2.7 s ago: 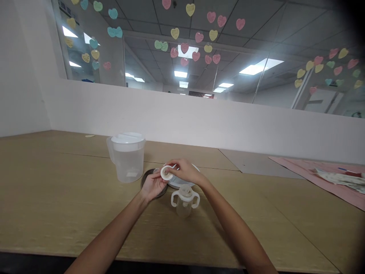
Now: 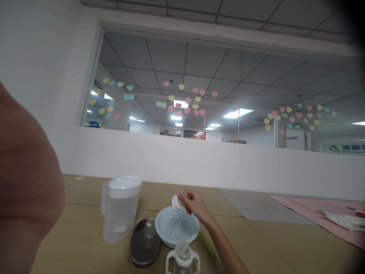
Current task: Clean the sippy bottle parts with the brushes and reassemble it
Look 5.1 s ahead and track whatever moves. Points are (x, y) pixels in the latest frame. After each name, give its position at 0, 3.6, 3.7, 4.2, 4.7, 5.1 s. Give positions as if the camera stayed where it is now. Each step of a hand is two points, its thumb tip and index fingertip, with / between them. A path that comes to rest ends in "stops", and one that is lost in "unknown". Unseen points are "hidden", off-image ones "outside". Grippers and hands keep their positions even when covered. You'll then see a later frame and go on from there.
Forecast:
white screw collar ring: (177, 202) (179, 201) (179, 200) (175, 202) (175, 206) (184, 220)
clear nipple with weighted straw: (180, 205) (182, 204) (182, 203) (177, 202) (178, 202) (185, 213)
right hand: (179, 195)/(187, 203) (180, 195)/(187, 201) (180, 194)/(187, 200) (177, 196)/(185, 203) (180, 196)/(185, 204) (183, 211)/(188, 211)

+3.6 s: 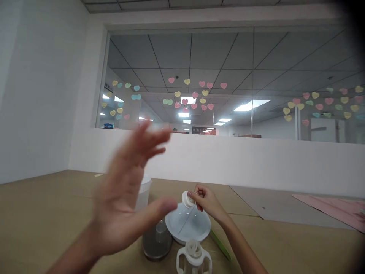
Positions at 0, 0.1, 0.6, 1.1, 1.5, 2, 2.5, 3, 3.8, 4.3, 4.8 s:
white screw collar ring: (188, 199) (188, 197) (183, 199) (184, 203) (193, 218) (188, 239) stops
clear nipple with weighted straw: (191, 201) (191, 200) (186, 199) (187, 200) (194, 212) (189, 231) stops
clear bottle cap: (161, 228) (161, 228) (161, 228) (161, 228) (161, 228) (161, 228) (161, 228) (161, 228) (161, 228) (160, 225) (170, 220)
sippy bottle with white handles: (194, 263) (194, 263) (194, 263) (194, 263) (194, 263) (189, 258) stops
right hand: (189, 192)/(197, 198) (189, 191)/(197, 198) (186, 193)/(194, 200) (189, 193)/(194, 201) (192, 208)/(198, 209) (195, 232)/(190, 232) (196, 228)/(187, 234) (196, 232)/(185, 232) (187, 234)/(188, 227) (189, 203)/(188, 206) (175, 229)/(169, 208)

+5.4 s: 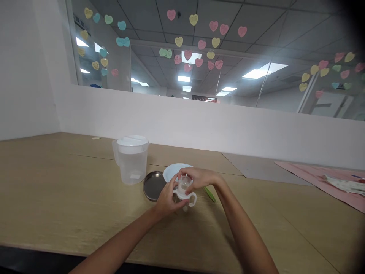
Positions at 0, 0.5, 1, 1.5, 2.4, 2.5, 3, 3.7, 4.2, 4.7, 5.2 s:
white screw collar ring: (183, 190) (183, 190) (183, 190) (183, 190) (183, 190) (184, 190) (185, 188) (189, 166) (184, 167) (187, 170) (196, 167)
clear nipple with weighted straw: (184, 183) (184, 183) (184, 183) (184, 183) (184, 183) (185, 184) (185, 182) (189, 161) (186, 163) (189, 166) (198, 164)
left hand: (187, 200)/(178, 174) (188, 201)/(179, 175) (185, 201)/(177, 177) (188, 203)/(185, 190) (188, 203)/(184, 183) (187, 202)/(183, 184) (186, 201)/(180, 177) (187, 203)/(179, 176) (174, 181)/(176, 181) (176, 181)/(177, 186) (177, 183)/(178, 184)
right hand: (187, 195)/(179, 180) (187, 195)/(181, 179) (187, 192)/(179, 168) (185, 189)/(182, 180) (183, 173)/(182, 180) (182, 183)/(184, 184) (187, 191)/(179, 183) (192, 155)/(189, 149) (189, 157)/(187, 157) (192, 162)/(189, 161) (201, 160)/(197, 160)

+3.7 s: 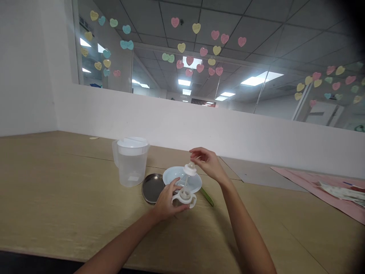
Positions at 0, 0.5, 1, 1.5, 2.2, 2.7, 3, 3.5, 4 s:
white screw collar ring: (190, 170) (185, 171) (187, 173) (196, 171) (196, 169) (184, 177) (173, 182) stops
clear nipple with weighted straw: (191, 165) (187, 167) (189, 169) (198, 168) (197, 166) (184, 172) (175, 178) (179, 180) (186, 180)
left hand: (187, 207)/(179, 179) (174, 185)/(176, 185) (176, 184)/(177, 189) (177, 186)/(178, 187) (178, 191)/(179, 180) (175, 187)/(175, 173) (176, 185)/(174, 175) (178, 188)/(178, 176) (176, 186)/(174, 177)
right hand: (193, 159)/(190, 153) (189, 161)/(187, 161) (192, 165)/(189, 164) (201, 164)/(197, 163) (201, 161)/(198, 161) (184, 166)/(182, 165) (171, 178)/(169, 171) (181, 180)/(175, 173) (189, 179)/(186, 177)

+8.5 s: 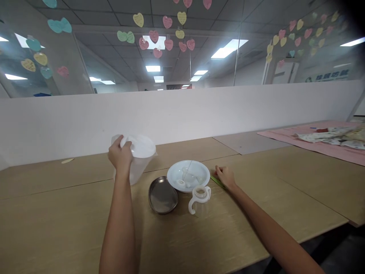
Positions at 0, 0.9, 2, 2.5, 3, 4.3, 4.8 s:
clear nipple with weighted straw: (187, 177) (187, 177) (187, 177) (187, 177) (187, 177) (187, 156) (186, 153)
clear pitcher with white lid: hidden (151, 146) (168, 139) hidden hidden (130, 172) (130, 172)
green-handled yellow sponge brush: (216, 180) (216, 180) (216, 180) (216, 180) (214, 178) (205, 158) (205, 159)
right hand: (216, 166)/(216, 176) (216, 168)/(216, 177) (217, 167)/(216, 176) (214, 168)/(215, 177) (211, 172)/(213, 179) (213, 164)/(211, 163) (212, 167)/(210, 164)

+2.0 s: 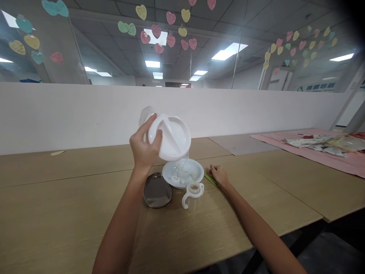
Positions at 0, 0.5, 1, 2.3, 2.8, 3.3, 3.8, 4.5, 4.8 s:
clear nipple with weighted straw: (182, 174) (182, 174) (182, 174) (184, 153) (183, 150) (182, 146) (153, 175) (155, 178) (155, 178)
clear bottle cap: (190, 177) (190, 177) (190, 177) (190, 177) (190, 177) (190, 177) (190, 177) (188, 169) (188, 166)
clear pitcher with white lid: (166, 135) hidden hidden (126, 166) stops
green-handled yellow sponge brush: (210, 179) (210, 179) (207, 176) (201, 157) (200, 157) (202, 155) (201, 156) (201, 157) (200, 154)
right hand: (211, 166)/(210, 174) (208, 167)/(208, 175) (205, 170)/(207, 177) (207, 163)/(206, 161) (207, 165)/(205, 162) (210, 165)/(207, 160) (209, 165)/(206, 161) (207, 161)/(207, 160) (210, 159)/(211, 160)

